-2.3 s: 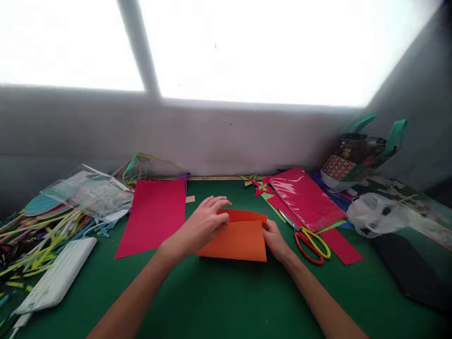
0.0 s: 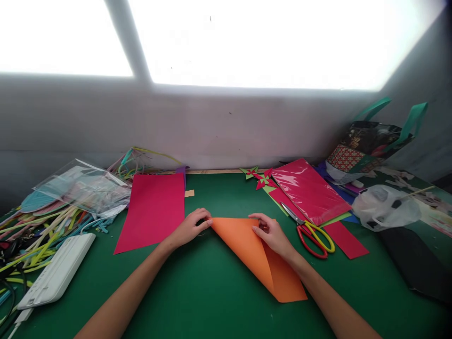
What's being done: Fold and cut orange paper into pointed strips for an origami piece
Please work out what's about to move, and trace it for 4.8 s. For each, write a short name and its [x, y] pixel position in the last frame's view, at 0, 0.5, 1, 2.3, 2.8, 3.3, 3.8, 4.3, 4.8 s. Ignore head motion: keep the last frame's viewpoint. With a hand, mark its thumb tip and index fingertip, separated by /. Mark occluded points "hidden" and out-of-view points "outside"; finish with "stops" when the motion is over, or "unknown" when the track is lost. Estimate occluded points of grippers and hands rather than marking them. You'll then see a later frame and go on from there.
orange paper sheet: [258, 252] [257, 252] [259, 253] [257, 254] [257, 256] [255, 257] stops
left hand: [212, 220]/[211, 226] [209, 217]/[205, 213] [214, 227]/[219, 213] [229, 273]/[237, 249] [225, 263]/[234, 246] [229, 278]/[234, 251] [231, 287]/[236, 255] [230, 281]/[235, 254] [231, 285]/[235, 255]
right hand: [253, 225]/[248, 218] [255, 224]/[249, 224] [254, 229]/[247, 226] [251, 228]/[244, 227] [249, 231]/[242, 229] stops

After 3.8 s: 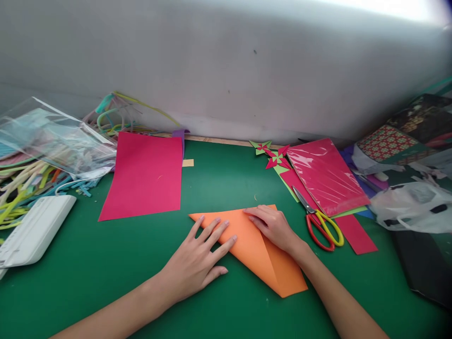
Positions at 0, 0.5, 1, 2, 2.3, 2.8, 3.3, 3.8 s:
left hand: [227, 269]/[236, 238] [227, 263]/[235, 237] [227, 266]/[236, 238] [227, 265]/[234, 237] [227, 266]/[234, 237] [227, 266]/[234, 237] [217, 264]/[224, 236] [208, 262]/[217, 235]
right hand: [252, 217]/[244, 213] [251, 217]/[243, 213] [251, 216]/[242, 211] [251, 216]/[244, 213] [252, 216]/[245, 213] [244, 242]/[233, 222] stops

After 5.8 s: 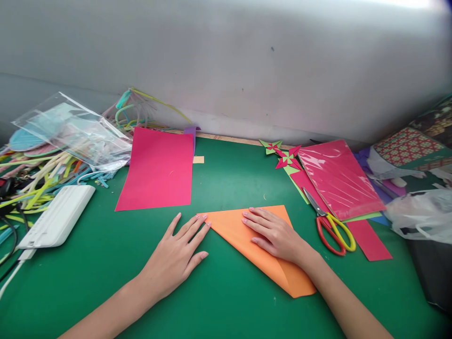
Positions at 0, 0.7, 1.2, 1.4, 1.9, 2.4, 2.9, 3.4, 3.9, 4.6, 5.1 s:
left hand: [206, 250]/[213, 224] [188, 219]/[193, 207] [233, 262]/[244, 229] [226, 275]/[238, 237] [231, 268]/[244, 234] [240, 303]/[253, 255] [256, 334]/[273, 280] outside/[286, 309] outside/[292, 319] [237, 291]/[251, 255] [213, 264]/[226, 237]

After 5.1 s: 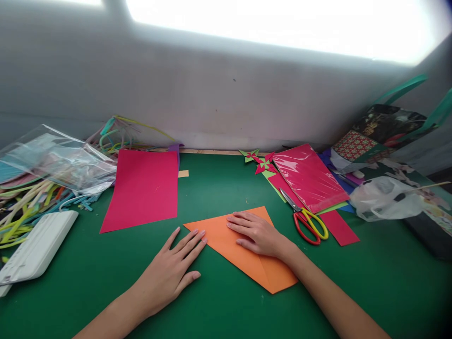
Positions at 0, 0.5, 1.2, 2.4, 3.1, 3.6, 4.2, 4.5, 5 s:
left hand: [201, 271]/[212, 242] [187, 259]/[195, 232] [204, 270]/[215, 242] [245, 324]/[263, 289] outside/[278, 292] [217, 282]/[228, 250] [181, 255]/[192, 231] [185, 247]/[195, 224] [203, 265]/[214, 249]

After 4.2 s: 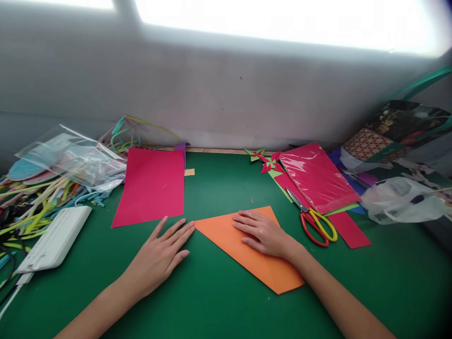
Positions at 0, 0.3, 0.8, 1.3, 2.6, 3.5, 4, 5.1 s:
left hand: [187, 252]/[197, 229] [190, 244]/[200, 222] [209, 263]/[220, 247] [207, 226]/[195, 222] [197, 206]/[196, 203] [195, 205]/[195, 203] [204, 206]/[205, 206] [203, 236]/[212, 218]
right hand: [244, 239]/[232, 224] [244, 239]/[232, 223] [244, 239]/[231, 224] [246, 237]/[234, 223] [256, 210]/[254, 214] [255, 210]/[254, 214] [255, 201]/[249, 187] [227, 235]/[218, 213]

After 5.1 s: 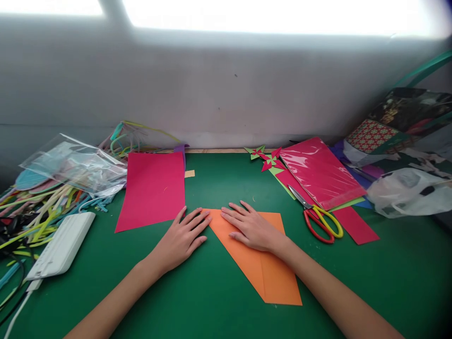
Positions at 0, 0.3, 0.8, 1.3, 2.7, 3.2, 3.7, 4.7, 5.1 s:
left hand: [205, 237]/[214, 219] [211, 252]/[223, 234] [229, 290]/[241, 264] [209, 237]/[215, 217] [248, 248]/[255, 228] [248, 248]/[255, 227] [245, 250]/[252, 225] [245, 283]/[253, 244] [222, 292]/[233, 267]
right hand: [230, 235]/[220, 214] [231, 235]/[220, 214] [230, 234]/[220, 214] [231, 234]/[221, 214] [268, 224]/[258, 217] [269, 224]/[259, 217] [266, 221]/[251, 213] stops

